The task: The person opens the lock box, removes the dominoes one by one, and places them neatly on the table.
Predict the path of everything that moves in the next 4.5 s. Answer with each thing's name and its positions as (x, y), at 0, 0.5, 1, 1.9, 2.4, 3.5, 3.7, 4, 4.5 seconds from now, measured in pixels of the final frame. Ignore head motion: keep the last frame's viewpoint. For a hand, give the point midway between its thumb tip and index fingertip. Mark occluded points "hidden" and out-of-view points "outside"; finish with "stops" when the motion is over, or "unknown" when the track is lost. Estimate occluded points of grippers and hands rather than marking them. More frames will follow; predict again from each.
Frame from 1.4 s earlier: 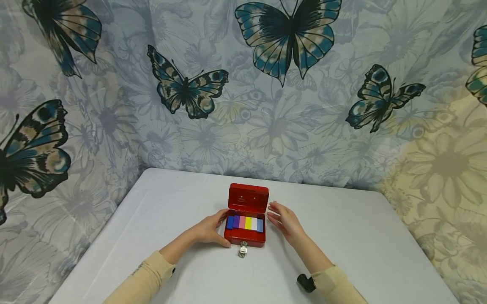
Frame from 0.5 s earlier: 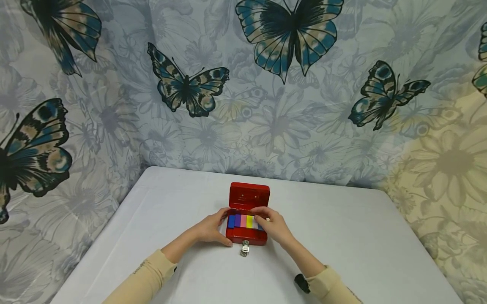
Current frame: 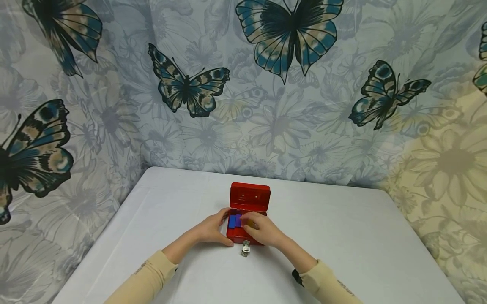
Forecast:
right hand: (249, 224) (241, 228) (240, 229) (239, 233) (239, 232) (237, 229) stops

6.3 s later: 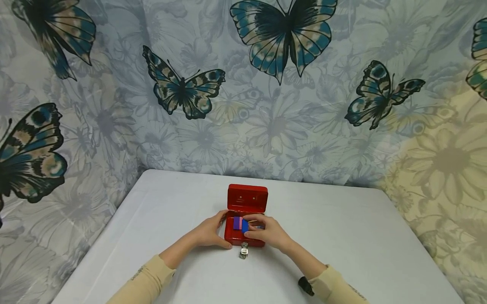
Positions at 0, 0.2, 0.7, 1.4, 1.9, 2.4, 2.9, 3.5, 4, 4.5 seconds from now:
dark blue domino: (245, 225) (249, 225) (257, 225) (269, 227) (274, 231) (271, 234) stops
right hand: (252, 227) (254, 226) (263, 224) (275, 226) (279, 231) (278, 235) stops

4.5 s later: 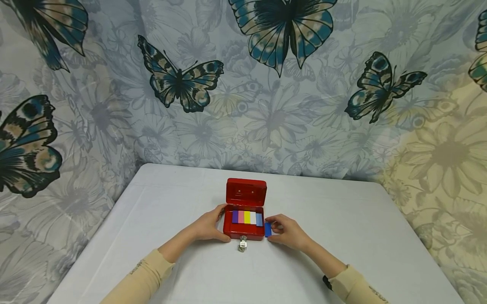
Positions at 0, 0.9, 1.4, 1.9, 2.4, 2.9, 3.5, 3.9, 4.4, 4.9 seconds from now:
right hand: (273, 230) (276, 224) (275, 219) (266, 216) (254, 214) (247, 216) (241, 218) stops

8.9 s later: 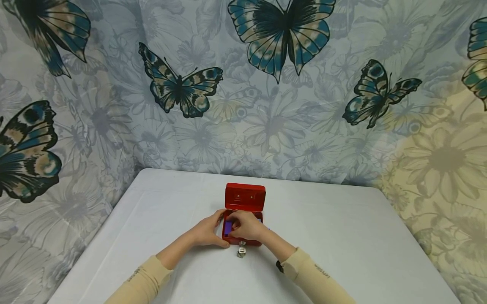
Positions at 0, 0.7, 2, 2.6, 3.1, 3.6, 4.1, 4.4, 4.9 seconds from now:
purple domino: (228, 228) (234, 223) (246, 221) (253, 222) (260, 222) (268, 224) (273, 228) (274, 230) (275, 233)
right hand: (234, 229) (240, 225) (252, 223) (260, 223) (267, 223) (273, 225) (279, 229) (281, 231) (282, 234)

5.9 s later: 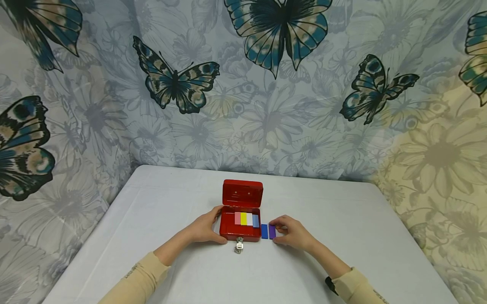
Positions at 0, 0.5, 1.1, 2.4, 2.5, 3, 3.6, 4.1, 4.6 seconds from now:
right hand: (278, 233) (278, 233) (278, 233) (277, 228) (277, 227) (274, 220) (268, 216) (261, 215) (254, 215)

